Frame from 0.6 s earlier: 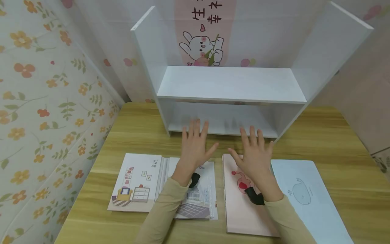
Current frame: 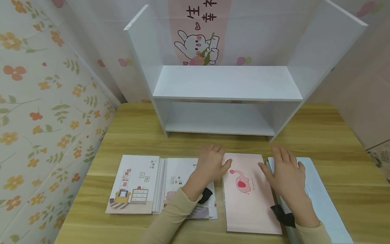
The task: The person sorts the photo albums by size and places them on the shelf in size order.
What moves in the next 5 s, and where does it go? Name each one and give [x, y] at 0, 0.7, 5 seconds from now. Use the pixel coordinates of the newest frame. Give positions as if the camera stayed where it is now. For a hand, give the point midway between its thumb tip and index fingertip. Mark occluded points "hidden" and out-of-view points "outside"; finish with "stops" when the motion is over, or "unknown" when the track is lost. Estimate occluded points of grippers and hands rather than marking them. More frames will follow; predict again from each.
light blue whale album stack: [311, 201] [311, 201] [321, 197]
left hand: [230, 157] [275, 188] [292, 193]
right hand: [269, 156] [304, 175] unknown

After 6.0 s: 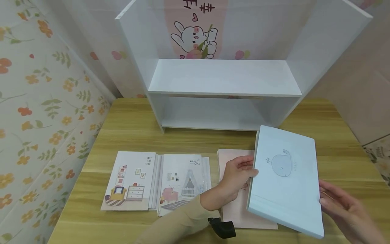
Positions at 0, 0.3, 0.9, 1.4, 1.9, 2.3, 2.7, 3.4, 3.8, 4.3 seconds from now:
light blue whale album stack: [286, 177] [276, 172] [252, 168] [230, 163] [214, 153] [208, 140] [201, 115] [187, 95] [184, 91] [183, 87]
left hand: [260, 166] [250, 162] [222, 162] [201, 163] [182, 153] [171, 141] [163, 118] [156, 94] [155, 93] [152, 96]
right hand: [322, 192] [313, 188] [286, 179] [263, 172] [250, 160] [246, 145] [238, 120] [218, 98] [216, 94] [213, 101]

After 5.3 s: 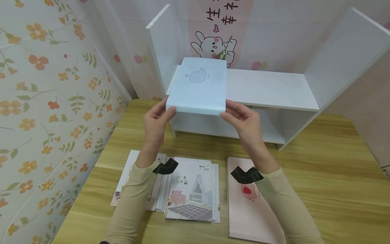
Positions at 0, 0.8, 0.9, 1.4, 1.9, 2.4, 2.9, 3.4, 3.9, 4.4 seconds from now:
left hand: [174, 103] [174, 102] [174, 103] [181, 118] [199, 140] [214, 158] [226, 177] [230, 187] [237, 198] [237, 199]
right hand: [226, 109] [226, 107] [225, 108] [231, 116] [244, 131] [257, 149] [271, 170] [278, 187] [279, 198] [280, 199]

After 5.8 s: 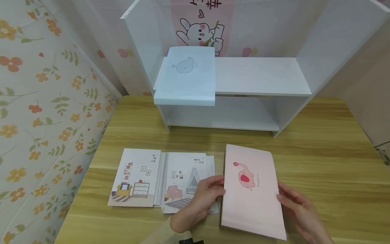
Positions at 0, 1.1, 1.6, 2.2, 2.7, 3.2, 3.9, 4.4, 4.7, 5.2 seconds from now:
pink elephant album stack: [252, 189] [257, 175] [267, 171] [283, 158] [288, 129] [283, 102] [277, 87] [273, 86] [273, 84] [271, 78]
left hand: [228, 185] [229, 165] [235, 161] [245, 148] [248, 121] [248, 105] [246, 92] [250, 99] [252, 103] [250, 99]
right hand: [279, 189] [294, 181] [307, 176] [330, 163] [337, 130] [330, 102] [318, 92] [309, 104] [311, 102] [312, 100]

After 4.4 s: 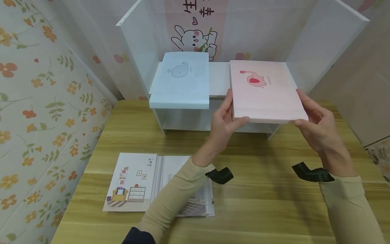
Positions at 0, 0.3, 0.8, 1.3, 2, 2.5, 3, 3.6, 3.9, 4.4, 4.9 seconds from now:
pink elephant album stack: [264, 89] [264, 88] [262, 82] stops
left hand: [243, 102] [245, 105] [243, 102] [242, 103] [241, 104] [237, 113] [234, 123] [223, 133] [214, 139] [206, 149] [195, 163]
right hand: [299, 106] [301, 104] [301, 102] [300, 104] [301, 107] [294, 120] [280, 134] [265, 148] [255, 155] [245, 166] [230, 177]

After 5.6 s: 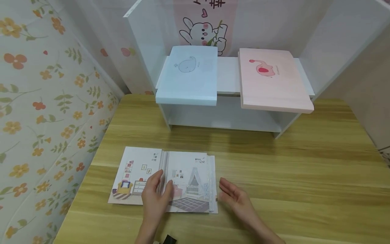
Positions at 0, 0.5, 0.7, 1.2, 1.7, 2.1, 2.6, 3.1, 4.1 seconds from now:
small album stack with canopy crib cover: [191, 182] [191, 182] [191, 181] [194, 181] [192, 182] [194, 181] [191, 180] [190, 177] [200, 147]
left hand: [168, 178] [173, 182] [173, 182] [176, 181] [176, 183] [177, 183] [175, 184] [173, 182] [178, 158]
right hand: [222, 187] [218, 186] [219, 184] [222, 179] [222, 182] [220, 180] [216, 182] [214, 185] [224, 156]

